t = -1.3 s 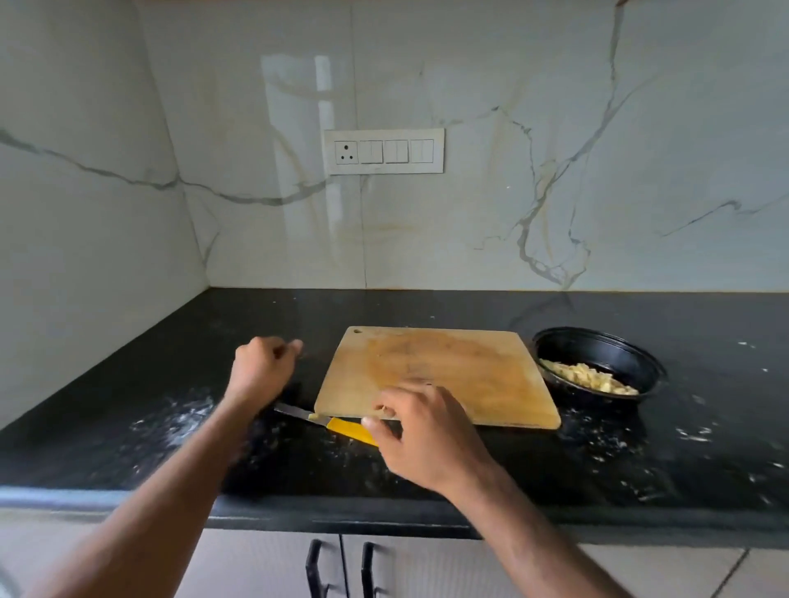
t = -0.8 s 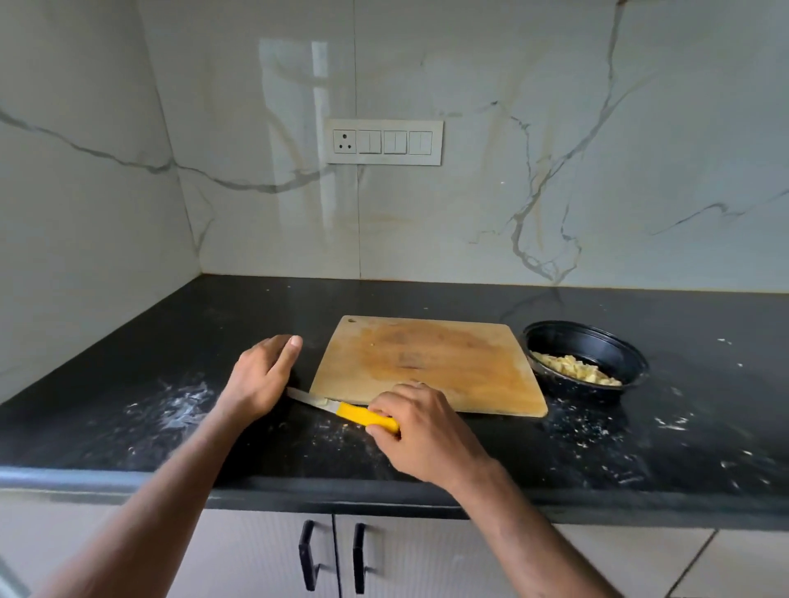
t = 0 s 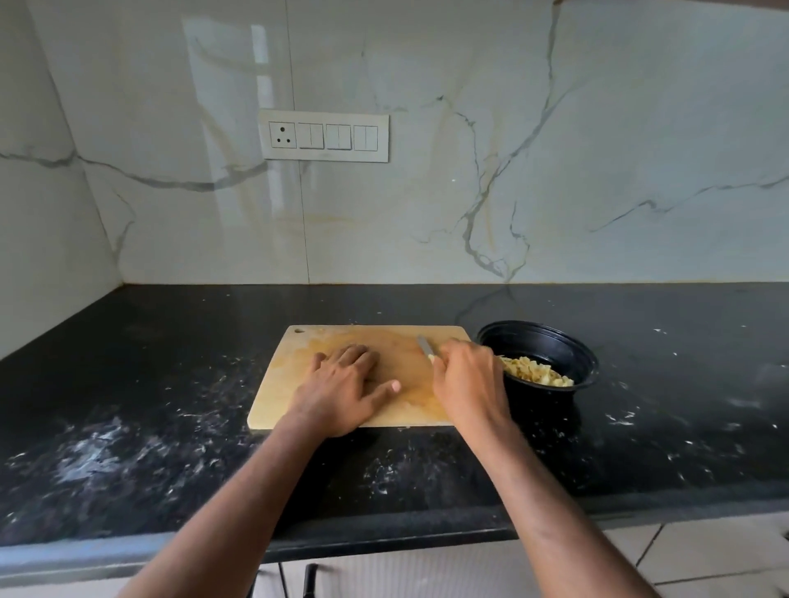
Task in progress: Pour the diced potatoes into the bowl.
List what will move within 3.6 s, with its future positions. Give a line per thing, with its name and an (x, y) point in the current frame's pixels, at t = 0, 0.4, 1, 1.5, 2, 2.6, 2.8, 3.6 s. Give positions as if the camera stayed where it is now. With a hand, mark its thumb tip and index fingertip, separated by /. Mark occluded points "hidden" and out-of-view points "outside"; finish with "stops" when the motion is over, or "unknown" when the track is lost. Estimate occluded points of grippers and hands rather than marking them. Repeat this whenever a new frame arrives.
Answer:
yellow-handled knife: (433, 356) (423, 351) (449, 373) (449, 373) (467, 370) (474, 367) stops
black bowl of diced potatoes: (538, 359) (538, 359) (535, 359) (537, 334) stops
left hand: (396, 380)/(375, 351) (391, 375)/(368, 349) (391, 379)/(363, 349) (394, 377)/(365, 348) (390, 381)/(359, 361) (384, 378)/(361, 368) (382, 374)/(358, 357) (389, 382)/(366, 356)
right hand: (434, 354)/(442, 357) (440, 346)/(436, 347) (507, 335)/(515, 354) (504, 345)/(507, 335) (474, 384)/(482, 393) (463, 382)/(487, 392) (461, 378)/(488, 393) (454, 385)/(489, 376)

